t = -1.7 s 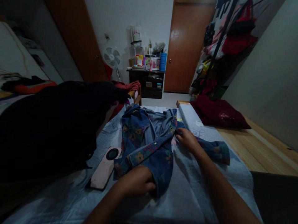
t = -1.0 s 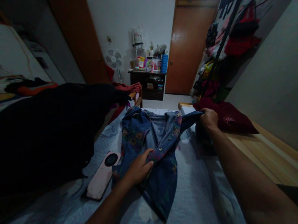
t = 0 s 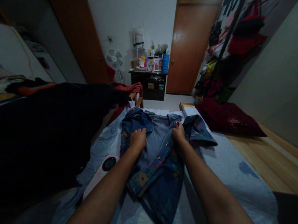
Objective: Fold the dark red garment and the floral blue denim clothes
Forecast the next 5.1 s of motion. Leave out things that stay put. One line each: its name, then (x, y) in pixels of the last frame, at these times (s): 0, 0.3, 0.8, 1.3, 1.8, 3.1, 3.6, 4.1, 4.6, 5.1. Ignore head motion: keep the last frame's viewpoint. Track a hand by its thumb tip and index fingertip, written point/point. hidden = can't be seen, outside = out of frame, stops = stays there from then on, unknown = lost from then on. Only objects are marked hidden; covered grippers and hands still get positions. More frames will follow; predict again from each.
floral blue denim shirt: (155, 156) (156, 154) (156, 154) (156, 153) (155, 147) (160, 149) stops
left hand: (145, 137)/(145, 131) (149, 130)/(152, 128) (137, 130)/(134, 123) (133, 133)/(133, 121) (136, 149)/(134, 136) (148, 184)/(156, 169) (156, 205)/(154, 170) (154, 178)/(155, 162) (149, 173)/(152, 163) (159, 176)/(157, 172)
right hand: (175, 129)/(177, 121) (167, 127)/(164, 115) (175, 124)/(177, 120) (177, 121)/(177, 118) (170, 128)/(170, 122) (183, 182)/(180, 184) (173, 174)/(168, 160) (175, 176)/(170, 161) (180, 181)/(172, 169) (177, 162)/(174, 163)

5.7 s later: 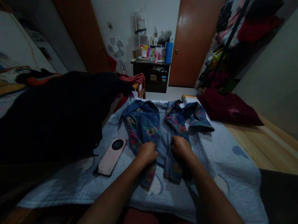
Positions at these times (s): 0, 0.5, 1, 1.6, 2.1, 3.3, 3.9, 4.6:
left hand: (154, 151)/(155, 152) (161, 137)/(163, 139) (161, 139)/(162, 140) (162, 139)/(162, 140) (163, 139)/(162, 141) (163, 140)/(162, 142) (161, 139)/(160, 142) (163, 142)/(164, 139)
right hand: (176, 144)/(172, 143) (164, 140)/(164, 140) (163, 138)/(163, 139) (163, 139)/(163, 139) (163, 139)/(163, 139) (164, 139)/(163, 137) (163, 139)/(164, 134) (168, 128)/(163, 127)

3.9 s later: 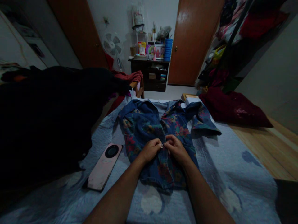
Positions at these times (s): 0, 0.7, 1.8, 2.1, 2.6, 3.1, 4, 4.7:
left hand: (162, 145)/(161, 149) (164, 148)/(165, 144) (158, 134)/(156, 123) (161, 132)/(158, 122) (162, 132)/(160, 122) (162, 130)/(160, 123) (164, 134)/(162, 134) (164, 135)/(163, 135)
right hand: (164, 145)/(165, 139) (170, 132)/(163, 130) (165, 133)/(164, 133) (165, 133)/(164, 132) (165, 132)/(164, 132) (164, 132)/(164, 132) stops

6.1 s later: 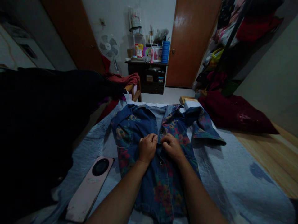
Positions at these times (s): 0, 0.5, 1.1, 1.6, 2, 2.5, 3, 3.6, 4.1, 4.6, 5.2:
left hand: (156, 136)/(158, 138) (155, 140)/(157, 138) (154, 137)/(154, 134) (153, 133)/(154, 136) (163, 135)/(163, 135) (163, 137)/(163, 135) (162, 136)/(162, 137) (164, 137)/(161, 138) (165, 140)/(163, 140) stops
right hand: (165, 143)/(160, 142) (168, 138)/(164, 133) (171, 135)/(170, 136) (171, 138)/(168, 133) (168, 134)/(169, 132) (165, 135)/(166, 134) (165, 136)/(164, 135) (165, 135)/(164, 137) stops

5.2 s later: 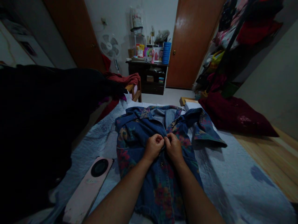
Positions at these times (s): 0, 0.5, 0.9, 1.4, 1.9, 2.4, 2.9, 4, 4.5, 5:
left hand: (164, 139)/(163, 141) (164, 138)/(163, 141) (163, 138)/(161, 139) (161, 136)/(160, 136) (159, 135)/(154, 133) (159, 139)/(160, 133) (157, 140)/(156, 136) (155, 134)/(154, 129) (155, 134)/(155, 130) (150, 127)/(146, 121)
right hand: (166, 137)/(165, 139) (166, 137)/(165, 137) (165, 137)/(166, 137) (163, 139)/(165, 137) (162, 145)/(160, 147) (166, 137)/(162, 130) (165, 139)/(162, 136) (165, 140)/(160, 136) (166, 138)/(163, 139) (168, 134)/(169, 131)

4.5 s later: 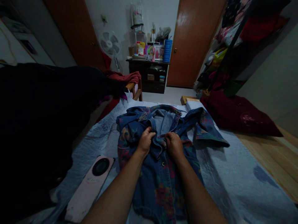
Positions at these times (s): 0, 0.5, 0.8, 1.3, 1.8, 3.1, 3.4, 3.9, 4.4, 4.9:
left hand: (156, 134)/(157, 129) (151, 126)/(147, 120) (151, 126)/(146, 117) (158, 134)/(154, 127) (158, 136)/(160, 125) (157, 138)/(160, 138) (159, 135)/(159, 138) (161, 138)/(164, 135) (161, 136)/(162, 136) (160, 137)/(164, 138)
right hand: (167, 137)/(164, 138) (170, 133)/(170, 131) (163, 138)/(164, 134) (167, 140)/(164, 140) (165, 138)/(160, 133) (161, 139)/(159, 135) (162, 137)/(159, 135) (163, 135)/(160, 136) (164, 135)/(160, 134) (165, 134)/(163, 135)

